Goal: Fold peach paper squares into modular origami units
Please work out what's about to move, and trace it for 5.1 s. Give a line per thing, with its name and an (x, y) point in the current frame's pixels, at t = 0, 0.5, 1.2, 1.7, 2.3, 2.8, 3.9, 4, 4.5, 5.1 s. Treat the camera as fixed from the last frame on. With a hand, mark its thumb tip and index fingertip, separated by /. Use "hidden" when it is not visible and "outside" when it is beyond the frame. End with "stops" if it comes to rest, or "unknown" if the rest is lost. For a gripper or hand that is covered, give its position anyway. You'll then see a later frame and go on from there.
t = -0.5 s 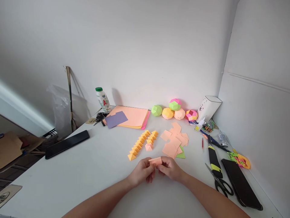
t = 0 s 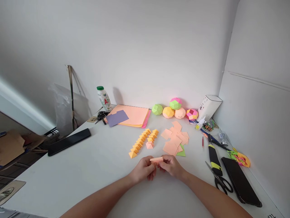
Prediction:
small folded peach paper square: (157, 160) (160, 157) (158, 160) (158, 165) (159, 168) (157, 165) (157, 165) (157, 165) (157, 165) (158, 167)
left hand: (159, 164)/(155, 166) (155, 158)/(151, 162) (155, 160)/(156, 159) (158, 166)/(156, 164) (155, 164)/(157, 165) (156, 168)/(160, 158) (159, 166)/(163, 164) (158, 165)/(163, 165) (158, 165)/(161, 171) (158, 165)/(158, 173)
right hand: (159, 162)/(160, 167) (162, 158)/(163, 165) (162, 162)/(160, 162) (158, 165)/(164, 168) (158, 165)/(168, 168) (159, 166)/(165, 170) (160, 163)/(161, 162) (160, 163)/(161, 162) (160, 163)/(161, 163) (160, 162)/(161, 165)

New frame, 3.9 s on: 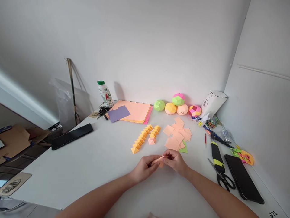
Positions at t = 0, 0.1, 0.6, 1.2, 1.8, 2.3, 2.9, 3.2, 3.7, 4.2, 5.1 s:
small folded peach paper square: (159, 160) (159, 160) (160, 161) (161, 162) (158, 161) (158, 159) (159, 161) (160, 164) (160, 165) stops
left hand: (161, 162)/(165, 160) (161, 161)/(166, 161) (160, 161)/(163, 167) (160, 161)/(160, 169) (161, 160)/(157, 168) (160, 160)/(157, 163) (159, 159)/(158, 160) (159, 159)/(157, 160) (159, 159)/(156, 162) stops
right hand: (162, 159)/(163, 158) (162, 159)/(163, 158) (162, 159)/(163, 159) (163, 158)/(163, 160) (162, 158)/(161, 160) (162, 159)/(159, 156) (162, 159)/(159, 159) (162, 160)/(158, 160) (162, 160)/(159, 163) (162, 160)/(160, 163) (161, 161)/(161, 165)

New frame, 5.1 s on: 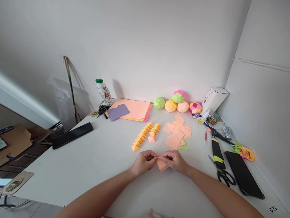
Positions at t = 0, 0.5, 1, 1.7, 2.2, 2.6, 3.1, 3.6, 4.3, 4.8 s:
small folded peach paper square: (162, 163) (163, 164) (162, 164) (161, 163) (160, 161) (160, 162) (158, 159) (159, 157) (160, 160) (160, 161)
left hand: (159, 158)/(156, 161) (158, 158)/(157, 157) (157, 159)/(155, 161) (159, 157)/(156, 159) (159, 156)/(156, 160) (159, 157)/(154, 161) (156, 152)/(152, 157) (156, 152)/(154, 149) (156, 158)/(158, 157) (156, 159)/(160, 159)
right hand: (161, 158)/(161, 163) (162, 158)/(162, 162) (162, 158)/(163, 163) (162, 157)/(162, 161) (162, 158)/(161, 160) (164, 159)/(166, 161) (163, 155)/(165, 157) (163, 155)/(164, 155) (163, 161)/(162, 161) (161, 165)/(160, 158)

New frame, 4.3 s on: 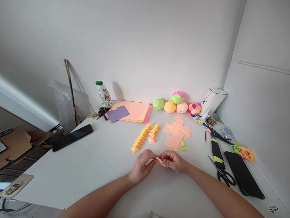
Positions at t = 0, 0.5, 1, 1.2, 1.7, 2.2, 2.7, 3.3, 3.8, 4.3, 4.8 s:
left hand: (156, 159)/(158, 158) (156, 160)/(159, 160) (157, 163)/(162, 154) (157, 161)/(162, 153) (158, 160)/(160, 154) (159, 160)/(161, 161) (160, 161)/(153, 169) (161, 161)/(153, 170) (159, 162)/(155, 171) (158, 163)/(152, 170) (159, 163)/(152, 170)
right hand: (163, 162)/(161, 162) (161, 166)/(160, 159) (161, 162)/(166, 163) (161, 160)/(165, 162) (161, 161)/(165, 161) (162, 159)/(167, 158) (162, 159)/(164, 160) (162, 160)/(162, 160) (162, 161)/(162, 161) stops

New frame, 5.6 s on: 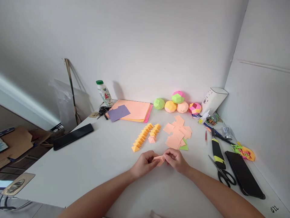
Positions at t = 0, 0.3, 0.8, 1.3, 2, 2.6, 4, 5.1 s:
left hand: (159, 161)/(156, 164) (161, 160)/(158, 165) (160, 159)/(156, 163) (157, 157)/(153, 161) (155, 156)/(153, 159) (158, 160)/(158, 164) (156, 156)/(158, 156) (158, 160)/(159, 162)
right hand: (164, 155)/(165, 160) (161, 160)/(158, 161) (162, 159)/(159, 161) (162, 158)/(160, 161) (162, 157)/(162, 161) (162, 161)/(163, 162) (163, 160)/(168, 161) (160, 161)/(165, 163)

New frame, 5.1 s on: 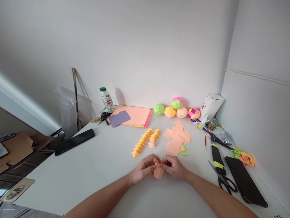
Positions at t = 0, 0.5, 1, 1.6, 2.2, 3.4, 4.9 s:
left hand: (157, 165)/(158, 168) (157, 162)/(163, 167) (159, 172)/(161, 165) (159, 165)/(162, 169) (158, 172)/(163, 168) (160, 167)/(156, 167) (158, 167)/(158, 164)

